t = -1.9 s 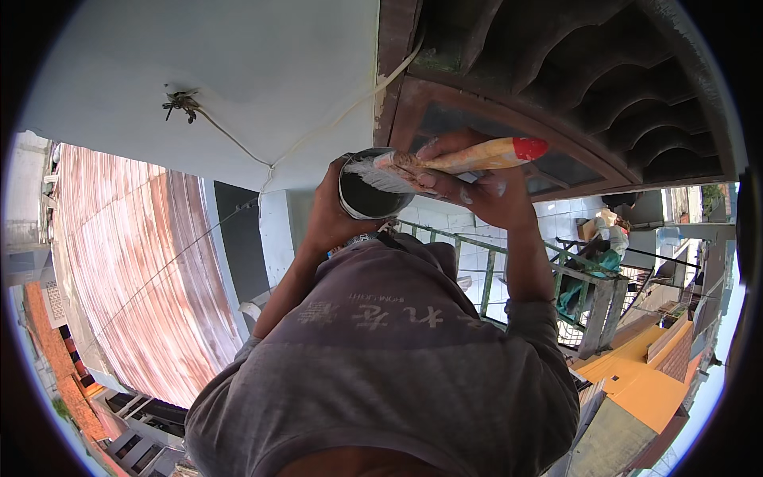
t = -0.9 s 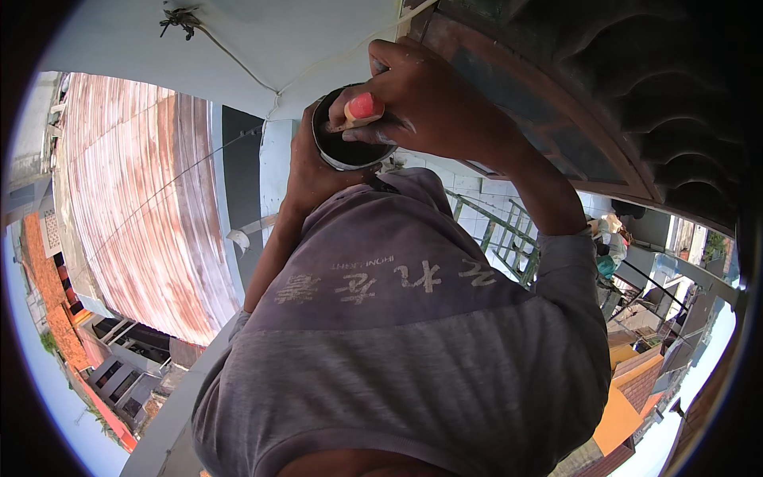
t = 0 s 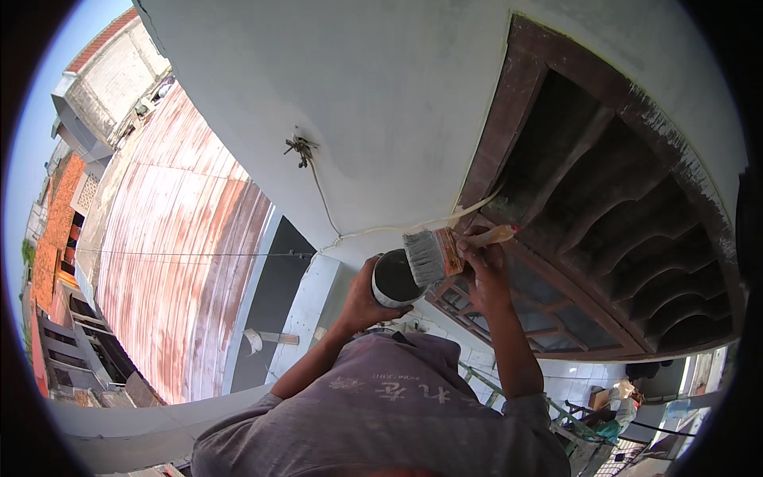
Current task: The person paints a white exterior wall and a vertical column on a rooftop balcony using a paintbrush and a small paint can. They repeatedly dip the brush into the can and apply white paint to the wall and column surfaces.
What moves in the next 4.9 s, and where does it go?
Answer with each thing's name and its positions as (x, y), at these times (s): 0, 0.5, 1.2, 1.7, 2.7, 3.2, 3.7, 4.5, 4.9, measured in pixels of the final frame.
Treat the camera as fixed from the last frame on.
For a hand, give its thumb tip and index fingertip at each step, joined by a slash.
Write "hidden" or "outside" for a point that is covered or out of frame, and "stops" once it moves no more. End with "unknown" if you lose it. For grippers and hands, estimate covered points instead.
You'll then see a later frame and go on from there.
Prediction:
small grey paint can: (398, 278) (404, 277) (402, 277) (355, 257) (345, 258) (349, 254) (348, 259) (338, 245) (342, 248)
wooden paintbrush with red tip: (455, 248) (431, 267) (411, 260) (383, 209) (399, 185) (411, 179) (409, 184) (390, 205) (345, 238)
left hand: (410, 311)/(391, 258) (411, 309)/(396, 259) (407, 306)/(386, 255) (371, 289)/(337, 239) (365, 286)/(320, 252) (371, 285)/(326, 250) (370, 288)/(324, 255) (355, 274)/(320, 233) (354, 277)/(324, 235)
right hand: (459, 247)/(466, 235) (428, 278)/(425, 263) (412, 276)/(401, 263) (377, 205)/(386, 188) (410, 193)/(402, 171) (420, 175)/(415, 164) (416, 187)/(415, 168) (391, 199)/(402, 187) (344, 249)/(337, 234)

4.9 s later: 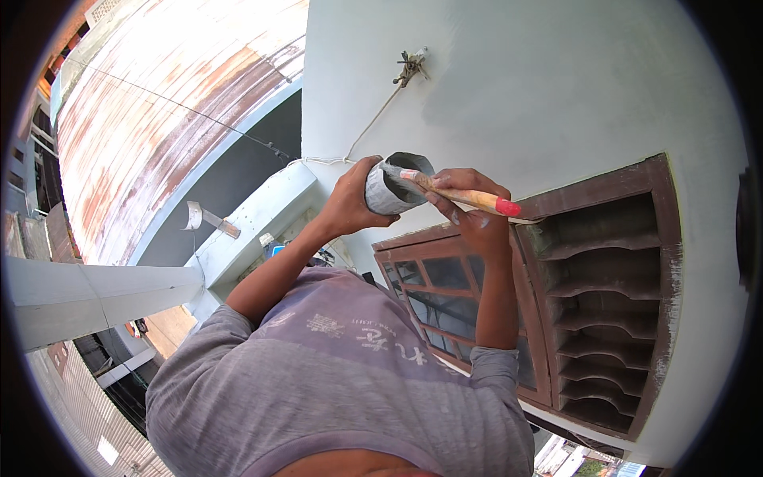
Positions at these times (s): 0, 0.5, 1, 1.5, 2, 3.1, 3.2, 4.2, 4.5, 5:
small grey paint can: (397, 185) (402, 195) (395, 174) (387, 168) (356, 160) (345, 163) (347, 161) (355, 163) (352, 170) (352, 172)
wooden paintbrush with red tip: (444, 188) (453, 177) (472, 158) (560, 33) hidden outside outside hidden hidden hidden
left hand: (394, 219)/(385, 162) (398, 229)/(389, 175) (397, 210)/(385, 157) (392, 205)/(376, 157) (367, 193)/(346, 153) (362, 193)/(341, 159) (362, 192)/(342, 158) (366, 188)/(347, 151) (358, 194)/(337, 160) (360, 197)/(344, 161)
right hand: (432, 196)/(441, 181) (439, 184)/(447, 170) (479, 154)/(480, 148) (573, 25)/(571, 23) unknown

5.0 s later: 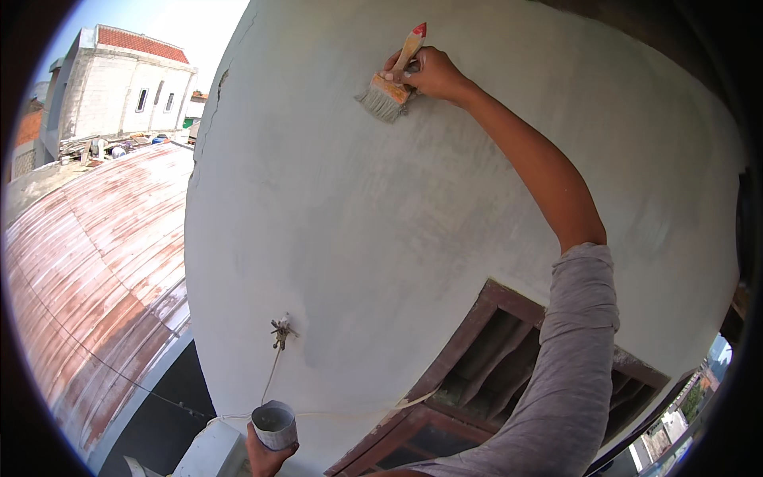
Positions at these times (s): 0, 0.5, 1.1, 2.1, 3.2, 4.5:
small grey paint can: (274, 425) (265, 425) (266, 419) (257, 422) (243, 411) (237, 412)
wooden paintbrush with red tip: (395, 76) (353, 98) outside (312, 49) (290, 66) (230, 131)
left hand: (291, 441)/(264, 418) (290, 445)/(258, 422) (284, 437)/(254, 414) (274, 436)/(247, 417) (265, 430)/(236, 408) (257, 431)/(234, 412)
right hand: (386, 77)/(389, 70) (359, 110)/(361, 110) outside (321, 53)/(318, 54) (283, 69)/(284, 63) (238, 130)/(239, 124)

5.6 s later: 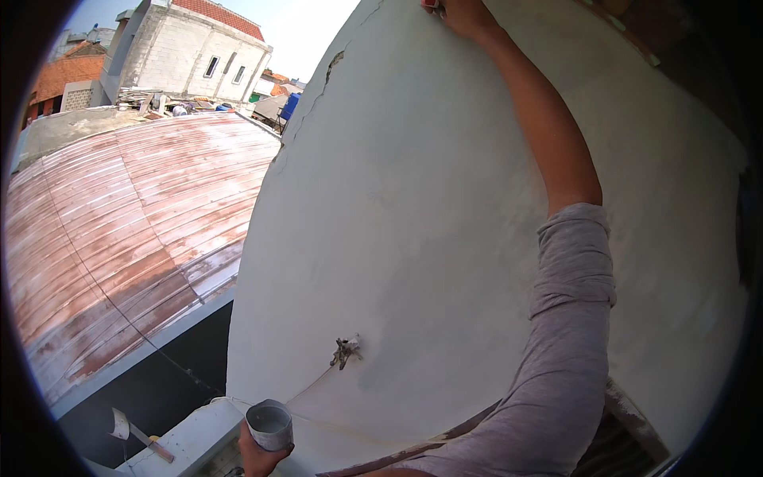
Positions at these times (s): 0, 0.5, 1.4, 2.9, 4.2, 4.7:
small grey paint can: (269, 425) (262, 425) (261, 425) (299, 431) (320, 449) (306, 443)
wooden paintbrush with red tip: (430, 5) (411, 5) (418, 31) (454, 247) (470, 254) (388, 453)
left hand: (285, 442)/(258, 416) (278, 441)/(247, 415) (286, 448)/(257, 419) (315, 456)/(292, 423) (335, 472)/(312, 440) (325, 470)/(310, 437)
right hand: outside outside (417, 41)/(419, 43) (464, 243)/(461, 241) (476, 258)/(479, 262) (385, 450)/(386, 450)

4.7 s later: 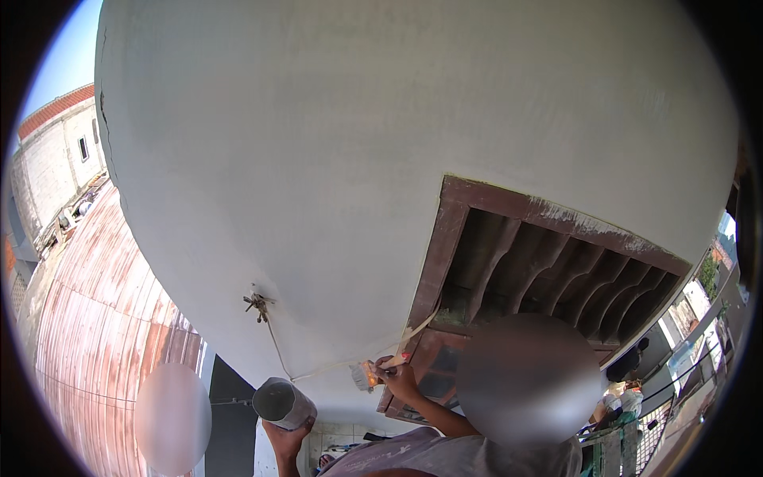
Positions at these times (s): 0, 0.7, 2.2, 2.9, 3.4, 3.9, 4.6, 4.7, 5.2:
small grey paint can: (284, 403) (292, 364) (296, 377) (322, 413) (314, 390) (341, 426) (335, 424) (337, 427) (333, 399)
wooden paintbrush with red tip: (379, 370) (457, 427) (446, 401) (411, 321) (410, 385) (469, 327) (457, 349) (458, 345) (408, 389)
left hand: (312, 420)/(286, 395) (308, 373)/(277, 349) (326, 396)/(303, 373) (348, 434)/(306, 403) (341, 417)/(293, 381) (364, 447)/(329, 415) (359, 443)/(332, 413) (360, 446)/(336, 415) (360, 419)/(341, 391)
right hand: (374, 369)/(376, 368) (457, 425)/(457, 427) (445, 399)/(448, 395) (414, 337)/(418, 317) (415, 382)/(416, 371) (464, 343)/(469, 328) (459, 362)/(469, 348) (461, 359)/(471, 346) (407, 385)/(416, 376)

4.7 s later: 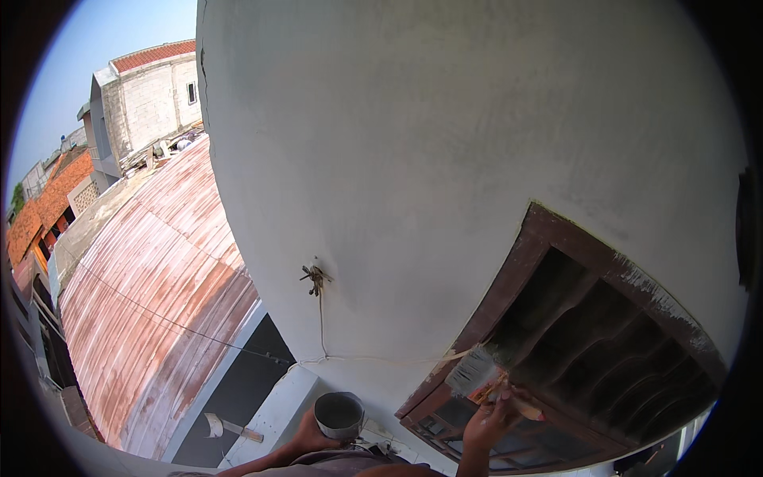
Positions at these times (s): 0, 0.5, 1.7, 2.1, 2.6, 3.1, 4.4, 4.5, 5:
small grey paint can: (339, 416) (348, 390) (366, 399) (371, 398) (362, 406) (354, 402) (368, 402) (370, 403) (381, 402)
wooden paintbrush with red tip: (492, 385) (427, 408) (382, 380) (381, 386) (365, 395) (371, 378) (431, 413) (435, 412) (445, 401)
left hand: (350, 442)/(344, 405) (362, 418)/(359, 386) (360, 423)/(358, 375) (369, 423)/(362, 374) (366, 430)/(357, 386) (361, 427)/(343, 381) (366, 429)/(366, 386) (369, 428)/(367, 386) (386, 428)/(376, 389)
right hand: (489, 400)/(504, 392) (428, 404)/(442, 398) (365, 390)/(375, 376) (374, 397)/(380, 383) (367, 406)/(361, 389) (363, 393)/(367, 377) (427, 416)/(440, 409) (434, 413)/(444, 408) (445, 399)/(453, 395)

